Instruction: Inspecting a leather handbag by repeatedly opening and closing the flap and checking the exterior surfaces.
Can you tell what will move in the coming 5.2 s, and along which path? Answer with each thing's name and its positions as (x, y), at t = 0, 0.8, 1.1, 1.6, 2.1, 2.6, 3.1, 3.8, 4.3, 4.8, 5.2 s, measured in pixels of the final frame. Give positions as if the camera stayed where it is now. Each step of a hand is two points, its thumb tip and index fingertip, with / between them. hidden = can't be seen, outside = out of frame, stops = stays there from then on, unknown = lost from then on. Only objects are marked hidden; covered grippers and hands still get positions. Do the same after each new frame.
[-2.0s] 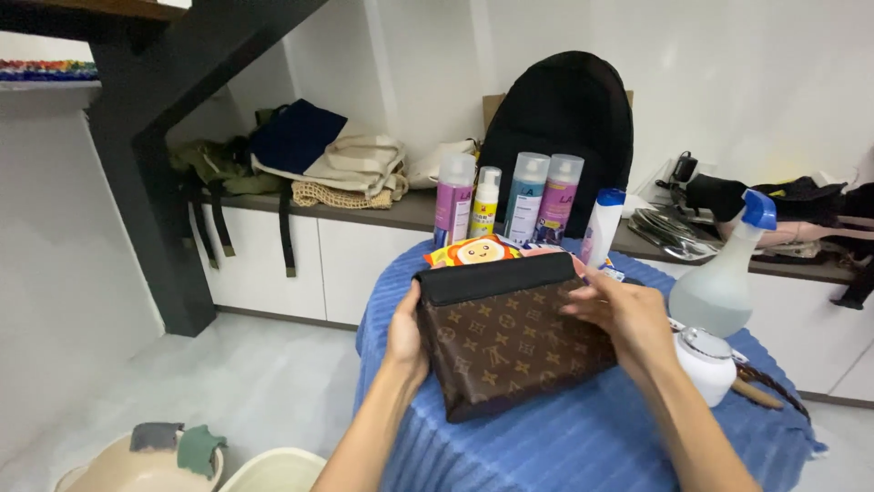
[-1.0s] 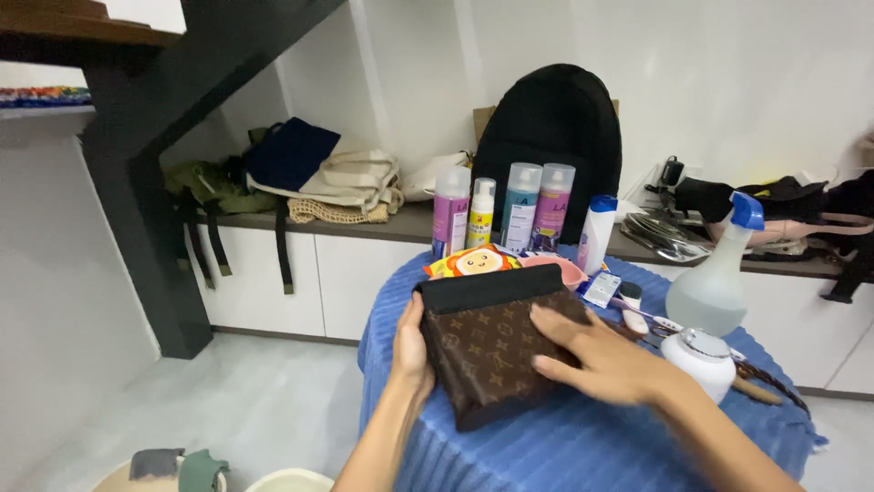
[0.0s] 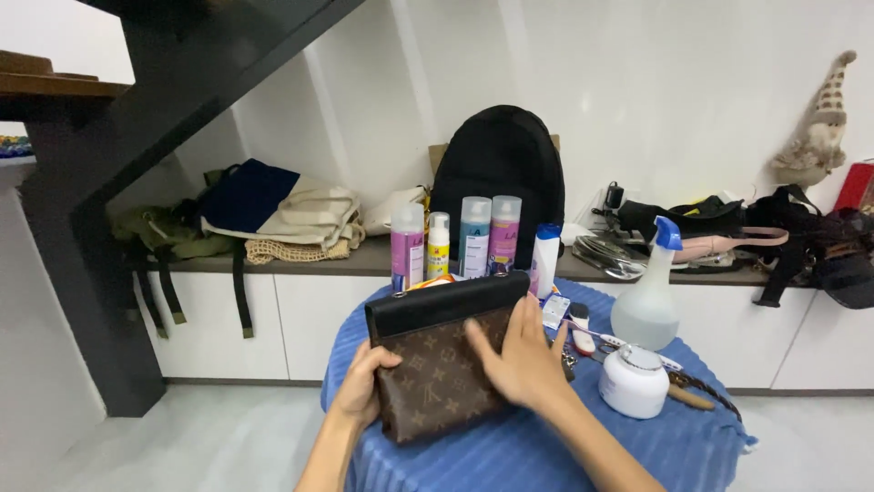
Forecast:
left hand: (395, 360)/(394, 345) (400, 363)/(399, 347) (399, 368)/(398, 352) (401, 373)/(402, 353) (403, 374)/(404, 356) (404, 376)/(405, 357) (402, 371)/(407, 354) (399, 366)/(400, 354) stops
right hand: (468, 328)/(522, 303) (467, 336)/(515, 308) (473, 346)/(504, 304) (498, 343)/(527, 302) (494, 350)/(528, 304) (487, 361)/(518, 310) (466, 378)/(481, 319) (515, 334)/(522, 352) (496, 365)/(516, 314) (486, 365)/(526, 317) (473, 367)/(514, 311)

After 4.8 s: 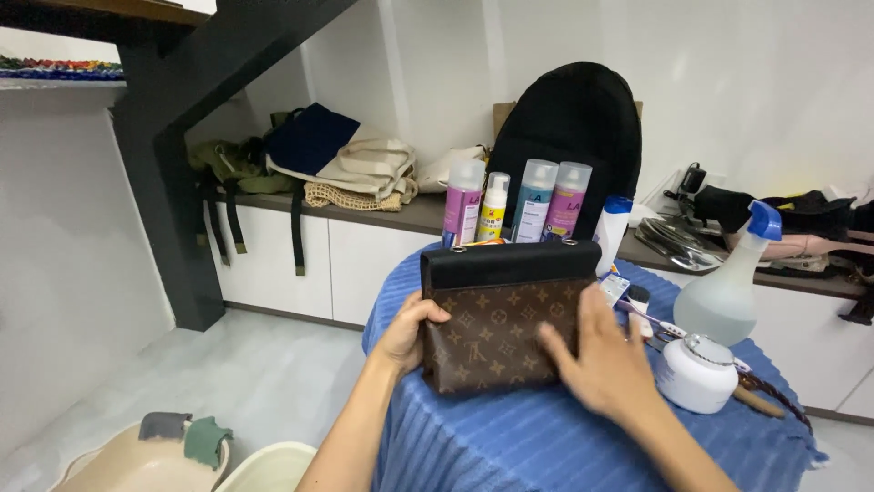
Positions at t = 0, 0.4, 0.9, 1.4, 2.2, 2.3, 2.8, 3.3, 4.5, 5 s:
left hand: (443, 318)/(446, 303) (443, 317)/(443, 302) (444, 313)/(446, 301) (449, 303)/(453, 299) stops
right hand: (539, 328)/(586, 287) (525, 329)/(575, 280) (635, 318)/(644, 317) (681, 347)/(685, 380) (678, 336)/(697, 339) (647, 324)/(652, 320) (562, 266)/(543, 279) (556, 286)/(552, 288) (482, 371)/(501, 303) (478, 346)/(506, 283)

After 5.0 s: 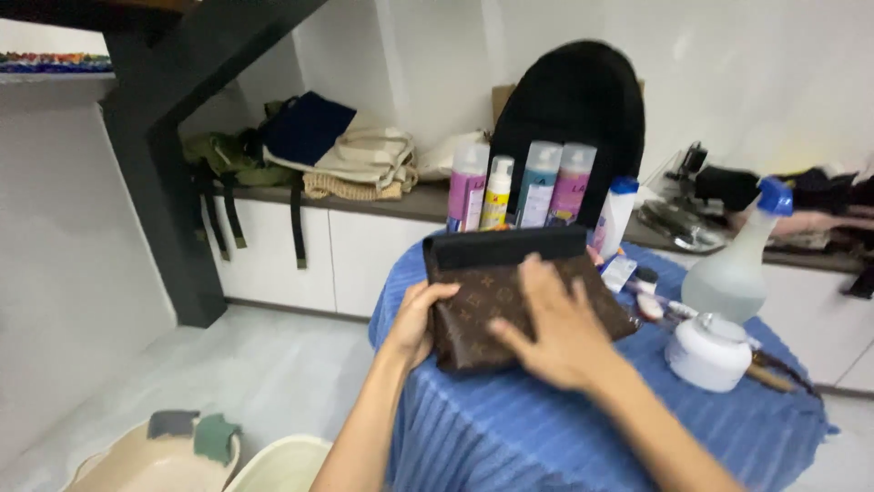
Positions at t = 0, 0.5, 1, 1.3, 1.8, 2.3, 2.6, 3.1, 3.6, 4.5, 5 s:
brown monogram leather handbag with black flap: (519, 298) (514, 304) (517, 299) (522, 294) (526, 297) (528, 305) (527, 306) (523, 315) (538, 313) stops
left hand: (456, 294)/(459, 292) (456, 284)/(456, 290) (434, 259)/(459, 270) (427, 262)/(457, 275) (432, 264)/(462, 272) (403, 264)/(460, 277) (415, 268)/(462, 285) (419, 268)/(451, 301) (488, 319)/(483, 287) (488, 337)/(484, 300) (484, 336)/(486, 307)
right hand: (491, 334)/(517, 270) (466, 369)/(467, 298) (472, 338)/(477, 285) (461, 355)/(443, 304) (440, 351)/(431, 283) (421, 351)/(429, 280) (448, 374)/(427, 306) (610, 257)/(585, 298) (640, 299)/(629, 292) (584, 360)/(610, 307) (573, 390)/(572, 317)

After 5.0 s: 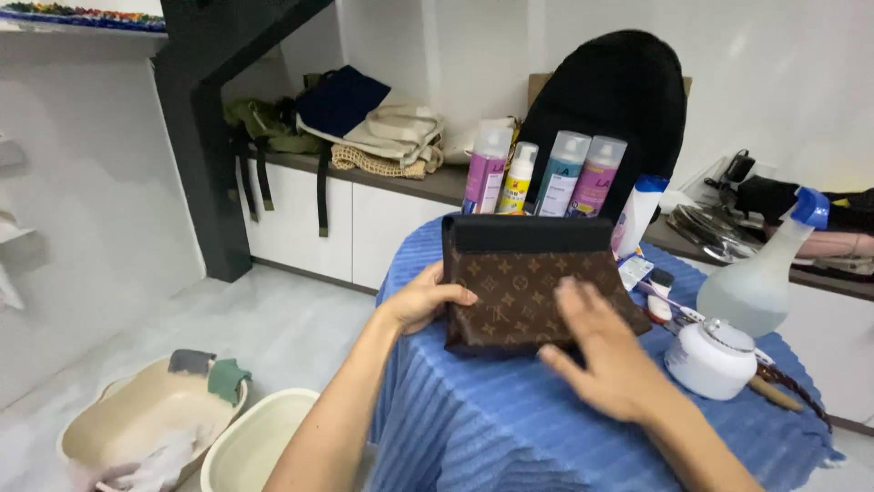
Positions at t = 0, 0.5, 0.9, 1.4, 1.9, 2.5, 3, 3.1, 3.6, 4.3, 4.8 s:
right hand: (546, 358)/(559, 292) (513, 380)/(514, 301) (544, 339)/(565, 280) (586, 350)/(579, 311) (605, 303)/(625, 307) (632, 296)/(625, 319) (637, 297)/(630, 302) (634, 300)/(635, 290) (625, 322)/(643, 279) (603, 374)/(613, 322) (563, 340)/(601, 287)

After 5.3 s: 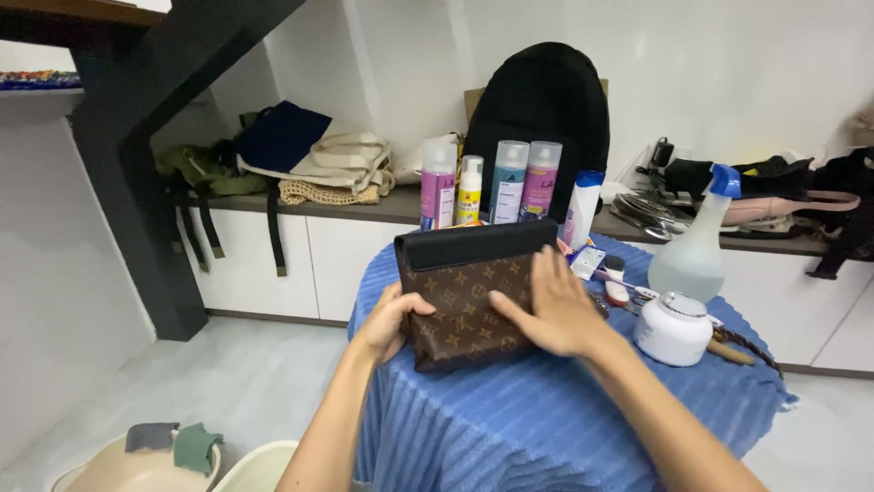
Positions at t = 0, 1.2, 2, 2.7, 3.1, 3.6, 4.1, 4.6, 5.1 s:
brown monogram leather handbag with black flap: (481, 294) (492, 295) (497, 295) (503, 291) (495, 295) (481, 298) stops
left hand: (434, 309)/(436, 285) (430, 307)/(436, 289) (431, 300)/(437, 287) (419, 267)/(440, 279) stops
right hand: (490, 303)/(532, 262) (500, 337)/(493, 298) (416, 418)/(437, 325) (410, 425)/(408, 339) (493, 404)/(473, 334) (582, 307)/(590, 274) (576, 317)/(591, 277) (581, 304)/(601, 288) (578, 305)/(607, 294)

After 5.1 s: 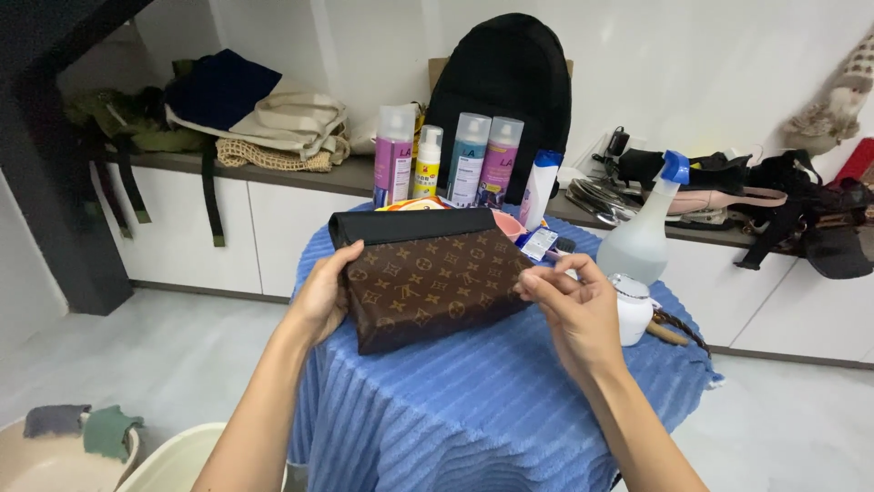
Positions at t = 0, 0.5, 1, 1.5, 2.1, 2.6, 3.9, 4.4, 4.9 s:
left hand: (365, 239)/(385, 252) (367, 237)/(381, 250) (368, 238)/(376, 248) (370, 239)/(383, 251) (371, 239)/(388, 253) (368, 241)/(384, 254) (376, 252)/(387, 266) stops
right hand: (525, 280)/(555, 270) (529, 281)/(567, 284) (536, 275)/(557, 277) (533, 277)/(557, 273) (544, 269)/(547, 263) (512, 281)/(512, 273) (437, 266)/(481, 239) (415, 285)/(444, 251) (396, 309)/(396, 276)

